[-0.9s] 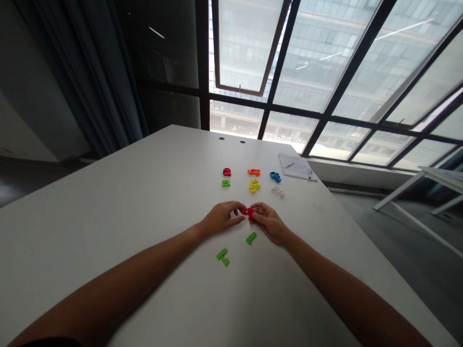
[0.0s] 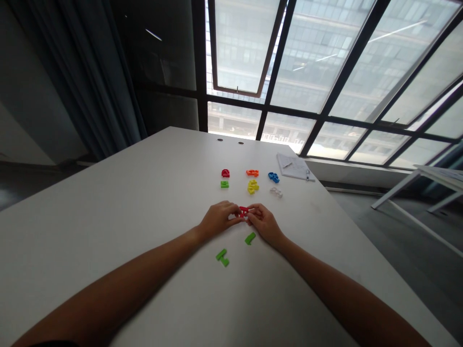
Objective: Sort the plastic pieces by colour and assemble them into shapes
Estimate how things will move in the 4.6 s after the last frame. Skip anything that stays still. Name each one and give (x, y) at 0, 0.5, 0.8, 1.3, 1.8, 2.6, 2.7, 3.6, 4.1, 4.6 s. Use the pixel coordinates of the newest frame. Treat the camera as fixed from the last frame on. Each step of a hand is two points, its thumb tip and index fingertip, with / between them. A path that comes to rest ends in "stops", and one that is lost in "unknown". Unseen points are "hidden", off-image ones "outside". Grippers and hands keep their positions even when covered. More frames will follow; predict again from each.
red plastic piece: (244, 211) (253, 203) (256, 204) (260, 190) (259, 191) (237, 175) (235, 175) (232, 173) stops
green plastic piece: (250, 238) (250, 238) (250, 238) (250, 238) (250, 238) (250, 238) (250, 238) (246, 233) (246, 218) (245, 215)
right hand: (247, 214)/(248, 210) (258, 208)/(258, 200) (263, 206)/(261, 202) (260, 207)/(262, 193) (264, 198)/(265, 186) (241, 175)/(238, 174) (238, 175)/(236, 173) (250, 233)/(244, 233) (249, 220)/(249, 215) (250, 220)/(248, 214)

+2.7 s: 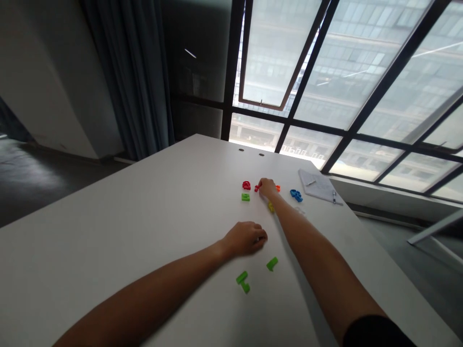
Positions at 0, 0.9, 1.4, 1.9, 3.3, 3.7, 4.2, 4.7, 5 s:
green plastic piece: (272, 263) (270, 256) (270, 239) (270, 236) (271, 237) (273, 236) (274, 236) (266, 223) (242, 188)
left hand: (264, 241)/(265, 242) (262, 236)/(264, 237) (267, 242)/(267, 237) (267, 239)/(270, 233) (266, 238)/(270, 232) (267, 237)/(269, 231) (268, 236)/(270, 231) (260, 226)/(257, 220) (240, 189)/(237, 188)
right hand: (260, 188)/(258, 187) (273, 257)/(267, 256) (273, 242)/(273, 236) (274, 241)/(273, 235) (274, 240)/(274, 235) (276, 240)/(276, 234) (276, 238)/(278, 233) (277, 239)/(277, 231) (273, 243)/(269, 239)

